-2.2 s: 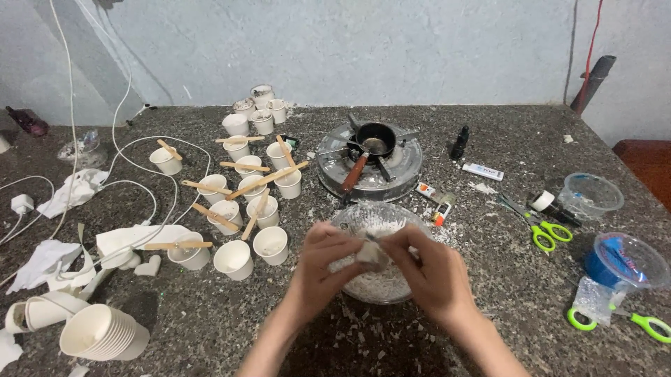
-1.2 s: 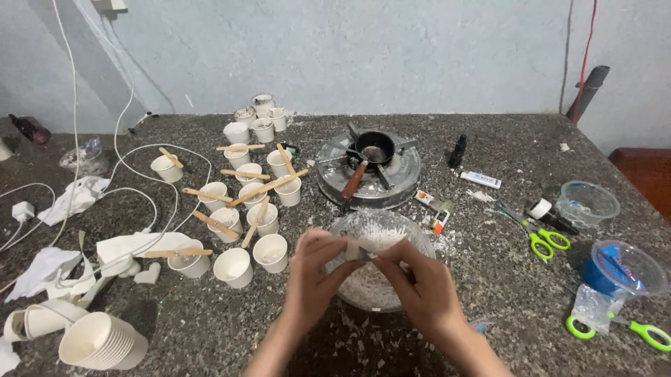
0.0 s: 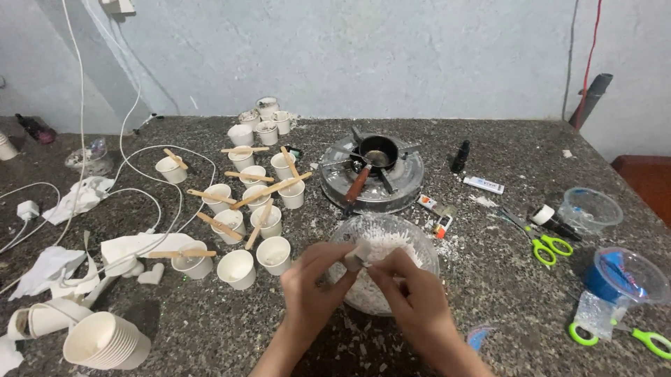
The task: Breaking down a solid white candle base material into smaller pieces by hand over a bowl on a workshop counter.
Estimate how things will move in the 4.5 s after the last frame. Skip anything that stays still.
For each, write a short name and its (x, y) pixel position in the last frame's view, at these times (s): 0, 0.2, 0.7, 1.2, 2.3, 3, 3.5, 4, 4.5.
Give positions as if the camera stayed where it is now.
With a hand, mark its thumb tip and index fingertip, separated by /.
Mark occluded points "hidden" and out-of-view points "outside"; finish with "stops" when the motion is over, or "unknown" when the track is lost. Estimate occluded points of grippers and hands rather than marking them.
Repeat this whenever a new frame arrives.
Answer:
small metal blade: (362, 263) (358, 263) (363, 259) (360, 270) (360, 260) (369, 264) (368, 258) (375, 250) (377, 250)
left hand: (360, 263)/(353, 247) (356, 260)/(354, 248) (358, 263)/(353, 252) (351, 259)/(348, 249) (352, 259)/(350, 248) (359, 262)/(353, 245) (362, 265)/(357, 251) (363, 265)/(353, 245) (360, 261)/(358, 234)
right hand: (371, 271)/(378, 285) (369, 270)/(377, 286) (373, 267)/(379, 281) (370, 277)/(372, 286) (371, 270)/(379, 284) (379, 273)/(377, 272) (380, 268)/(381, 273) (386, 262)/(388, 267) (388, 264)/(390, 268)

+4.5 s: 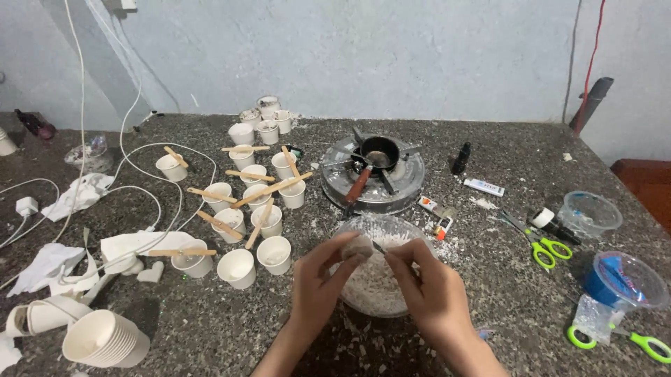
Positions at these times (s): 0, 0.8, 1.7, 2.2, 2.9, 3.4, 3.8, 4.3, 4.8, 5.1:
white wax chunk: (358, 248) (357, 249) (359, 254) (361, 253) (344, 235) (366, 235) (365, 244) stops
small metal blade: (379, 248) (377, 251) (378, 258) (384, 252) (375, 264) (388, 232) (384, 247) (386, 249) (383, 252) (383, 260)
left hand: (363, 259)/(361, 232) (359, 259)/(358, 234) (362, 264)/(365, 241) (362, 263)/(363, 245) (353, 244)/(342, 226) (373, 246)/(363, 225) (368, 252)/(365, 228) (366, 255)/(364, 229) stops
right hand: (390, 262)/(391, 266) (390, 266)/(389, 271) (385, 266)/(370, 248) (392, 261)/(375, 249) (383, 257)/(382, 264) (400, 239)/(383, 228) (392, 254)/(370, 229) (394, 257)/(370, 239) (392, 260)/(372, 248) (393, 265)/(371, 245)

